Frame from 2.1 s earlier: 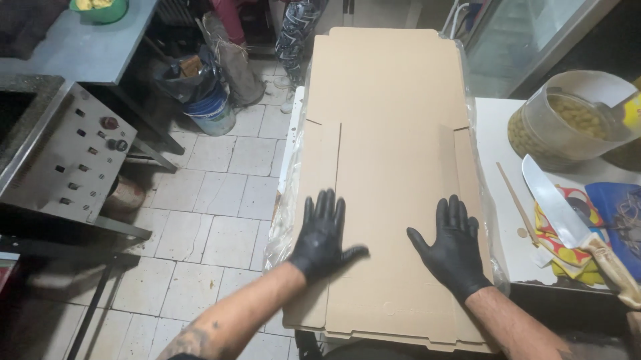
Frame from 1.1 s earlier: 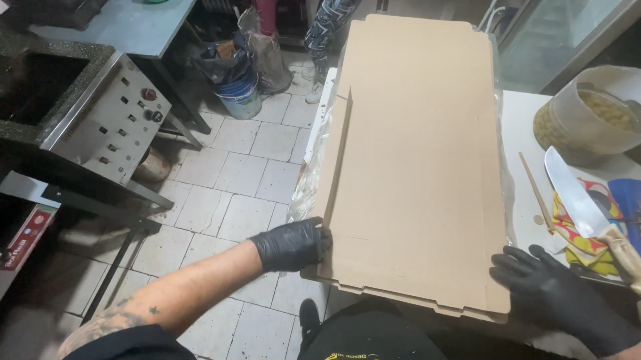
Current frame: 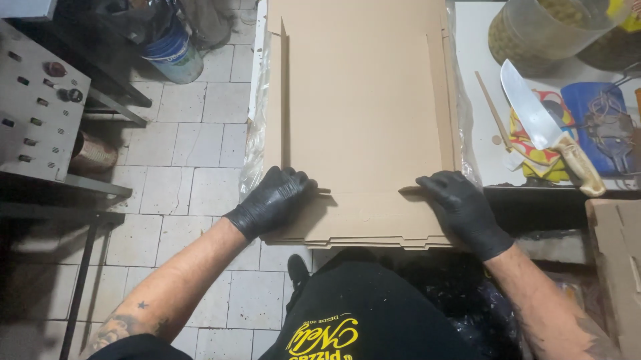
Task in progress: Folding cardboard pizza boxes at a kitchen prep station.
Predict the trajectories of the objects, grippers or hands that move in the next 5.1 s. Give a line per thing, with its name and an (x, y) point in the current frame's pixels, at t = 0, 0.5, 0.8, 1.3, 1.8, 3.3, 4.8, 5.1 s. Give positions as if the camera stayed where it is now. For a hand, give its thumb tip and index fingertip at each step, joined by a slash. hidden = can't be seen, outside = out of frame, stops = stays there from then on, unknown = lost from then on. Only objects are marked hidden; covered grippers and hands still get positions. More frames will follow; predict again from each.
brown cardboard pizza box: (363, 105) (362, 109) (362, 111) (361, 113) (362, 111) (362, 62) (352, 82) (356, 86)
left hand: (307, 197)/(307, 191) (303, 188)/(310, 184) (316, 205)/(315, 187) (319, 245)/(310, 178) (308, 206)/(317, 189) (374, 181)/(385, 189) (300, 185)/(306, 181) (309, 189)/(319, 189)
right hand: (428, 198)/(420, 183) (426, 198)/(423, 188) (415, 218)/(418, 189) (419, 242)/(418, 185) (421, 220)/(420, 190) (387, 195)/(384, 186) (354, 207)/(360, 189) (313, 201)/(314, 196)

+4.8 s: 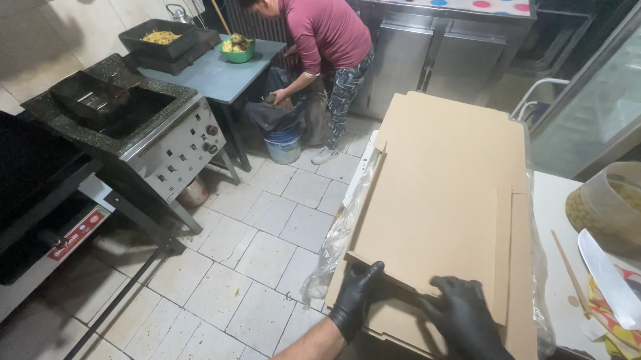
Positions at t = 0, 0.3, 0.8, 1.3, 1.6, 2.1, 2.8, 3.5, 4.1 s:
brown cardboard pizza box: (444, 200) (445, 204) (447, 205) (450, 208) (453, 208) (448, 209) (445, 222) (444, 219) (443, 229)
left hand: (378, 264)/(382, 264) (385, 271)/(391, 275) (381, 272)/(387, 276) (378, 273)/(383, 278) (380, 273)/(386, 279) (377, 284)/(384, 295) (367, 313)/(375, 333) (377, 191)/(379, 178) (380, 200)/(382, 203)
right hand: (420, 302)/(429, 288) (384, 283)/(385, 280) (381, 284)/(377, 277) (380, 297)/(377, 289) (382, 301)/(381, 291) (411, 313)/(406, 296) (540, 312)/(538, 301) (504, 219)/(512, 208) (516, 231)/(513, 215)

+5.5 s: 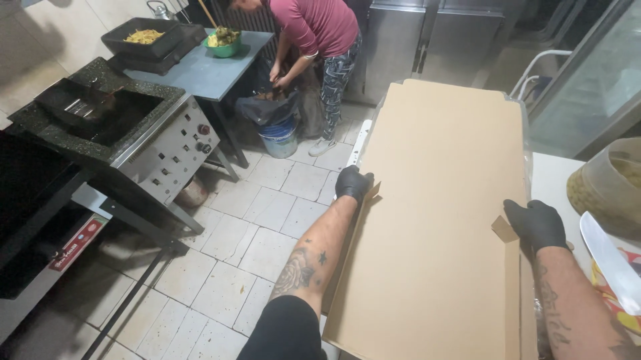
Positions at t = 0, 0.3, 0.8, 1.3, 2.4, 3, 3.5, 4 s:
brown cardboard pizza box: (439, 220) (444, 218) (447, 220) (444, 222) (442, 216) (441, 208) (444, 212) (454, 205)
left hand: (374, 173)/(361, 174) (378, 171)/(362, 169) (390, 172)/(384, 153) (422, 162)/(400, 134) (425, 146)/(403, 119) (383, 176)/(374, 174) (383, 192)/(375, 197) (384, 186)/(371, 181)
right hand: (510, 201)/(531, 206) (513, 202)/(526, 214) (499, 193)/(515, 179) (474, 199)/(505, 173) (462, 177)/(492, 151) (487, 179)/(508, 164) (526, 188)/(525, 180) (515, 202)/(525, 198)

